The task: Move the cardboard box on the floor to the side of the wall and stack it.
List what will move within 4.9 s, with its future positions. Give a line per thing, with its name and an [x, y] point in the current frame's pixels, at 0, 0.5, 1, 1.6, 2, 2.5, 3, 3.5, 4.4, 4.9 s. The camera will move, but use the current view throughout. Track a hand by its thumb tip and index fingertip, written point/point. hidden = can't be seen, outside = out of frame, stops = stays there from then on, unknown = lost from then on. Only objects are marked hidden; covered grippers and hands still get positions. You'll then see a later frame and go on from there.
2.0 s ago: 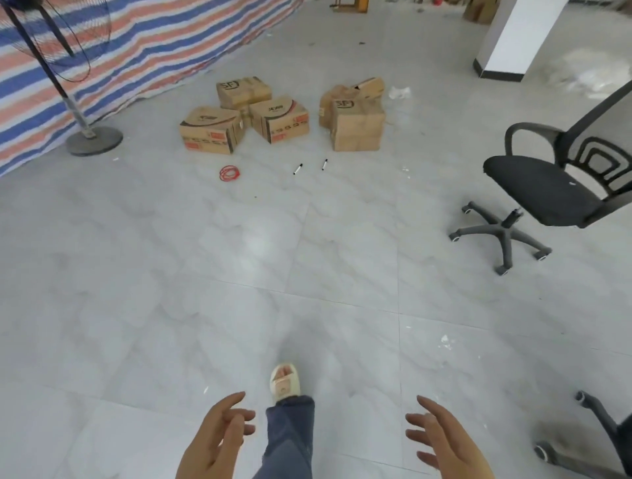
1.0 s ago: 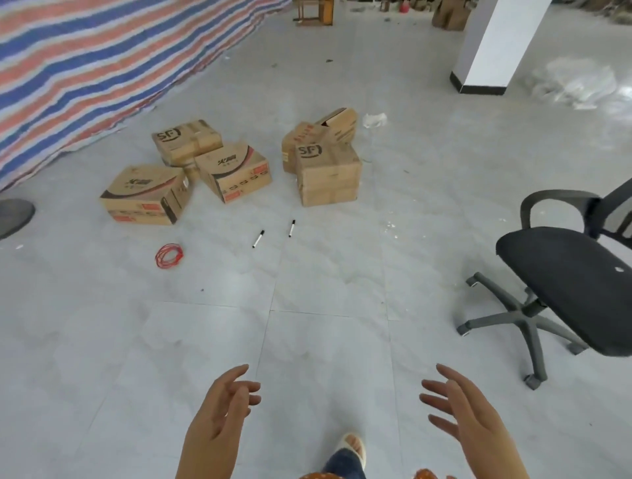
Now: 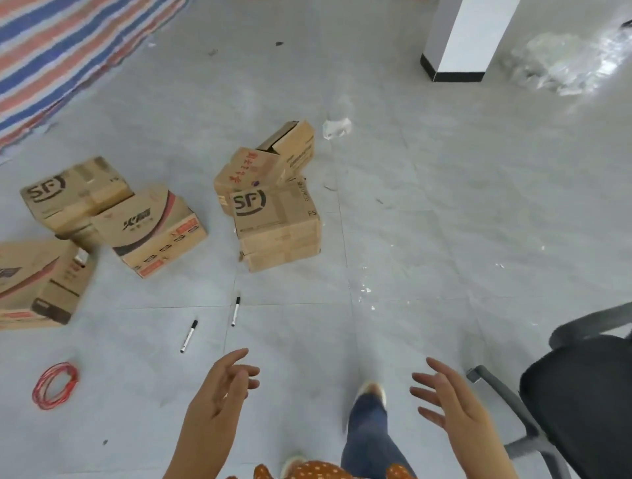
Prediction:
SF Express cardboard box: [276, 224] [276, 224] [276, 224] [276, 224] [276, 224] [271, 220] [267, 198] [232, 185] [145, 364] outside
left hand: [247, 364]/[257, 353] [347, 154]/[338, 165] [292, 120]/[292, 116] [273, 139]/[267, 138] [302, 190]/[299, 194] [305, 223]/[307, 229] [277, 198]/[273, 206] [283, 150]/[273, 166] [229, 318]/[231, 353] outside
right hand: [441, 389]/[419, 359] [457, 146]/[439, 168] [381, 98]/[374, 99] [298, 88]/[295, 95] [293, 147]/[292, 153] [293, 186]/[291, 190] [265, 152]/[258, 156] [224, 107]/[216, 114] [53, 257]/[42, 278] outside

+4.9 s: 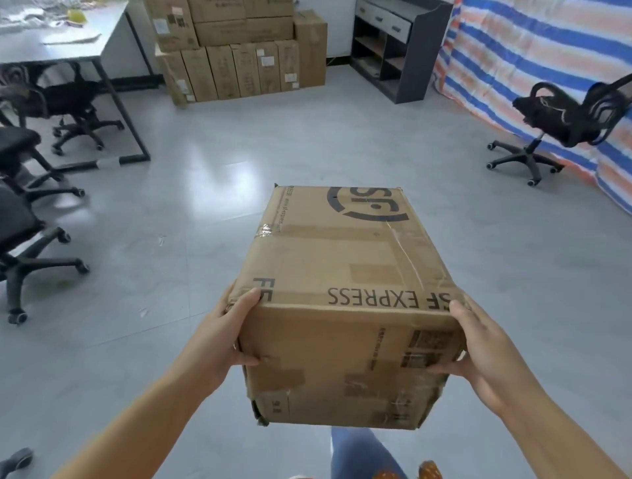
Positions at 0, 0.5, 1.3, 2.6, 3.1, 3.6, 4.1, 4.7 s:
SF Express cardboard box: [346, 296] [382, 158] [394, 73] [375, 20] [367, 8] outside outside outside
left hand: [255, 291]/[253, 276] [329, 143]/[321, 144] [360, 54]/[354, 57] [354, 7]/[352, 7] outside outside outside outside
right hand: [453, 304]/[434, 286] [451, 138]/[439, 132] [436, 55]/[429, 52] [401, 10]/[398, 10] outside outside outside outside

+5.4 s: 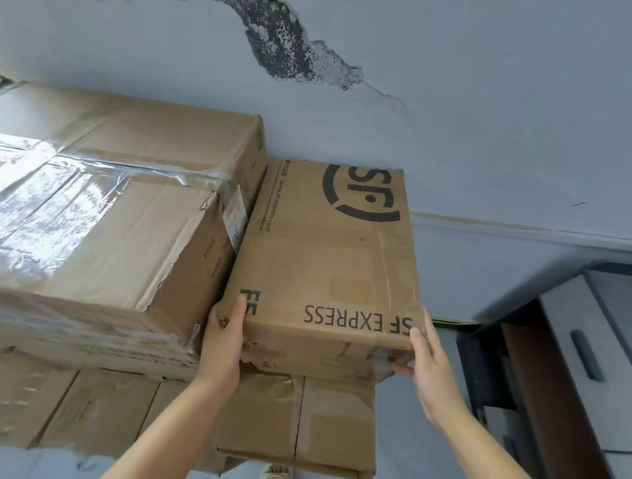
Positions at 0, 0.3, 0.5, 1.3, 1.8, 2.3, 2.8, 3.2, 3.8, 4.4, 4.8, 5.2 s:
SF Express cardboard box: [326, 267] [321, 274] [317, 276] [313, 289] [313, 289] hidden hidden hidden hidden hidden hidden hidden
left hand: [241, 292]/[220, 294] [234, 306]/[210, 314] [228, 309]/[207, 315] outside/[223, 413] outside unknown
right hand: [411, 328]/[417, 304] [402, 339]/[409, 313] [400, 334]/[410, 308] outside unknown

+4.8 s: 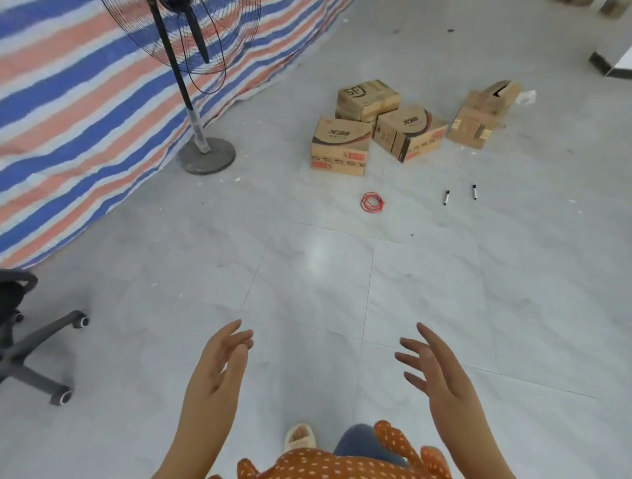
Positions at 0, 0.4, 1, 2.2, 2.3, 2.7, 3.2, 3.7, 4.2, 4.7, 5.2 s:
火箭 cardboard box with black and red swoosh: [341, 146] [341, 146] [341, 146] [341, 146] [341, 146] [342, 143] [340, 126] [335, 63] [307, 52] [270, 80] [237, 142]
left hand: [245, 342]/[250, 316] [259, 187]/[258, 185] [279, 78]/[277, 85] [313, 73]/[314, 75] [313, 89]/[313, 91] [313, 138]/[310, 144] [314, 109]/[314, 111] [304, 48]/[303, 48] [288, 45]/[282, 45] [279, 84]/[271, 86] [290, 160]/[280, 160]
right hand: [420, 342]/[411, 320] [387, 205]/[381, 197] [365, 101]/[361, 94] [374, 73]/[373, 74] [371, 88]/[371, 91] [364, 145]/[363, 149] [369, 115]/[366, 114] [368, 33]/[369, 43] [349, 18]/[344, 17] [298, 36]/[294, 31] [234, 77]/[225, 80]

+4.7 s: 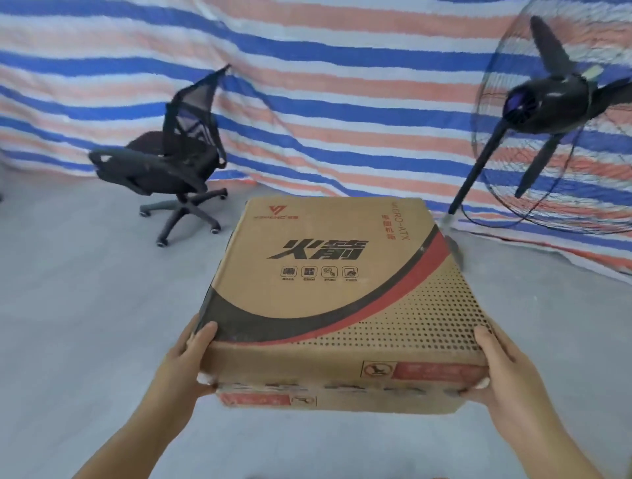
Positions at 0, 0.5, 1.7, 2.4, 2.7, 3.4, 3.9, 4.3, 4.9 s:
火箭 cardboard box with black and red swoosh: [341, 296] [69, 289] outside outside outside hidden hidden hidden hidden
left hand: [208, 321]/[212, 307] outside outside outside outside unknown
right hand: [473, 324]/[464, 310] [172, 243]/[164, 234] outside outside outside unknown

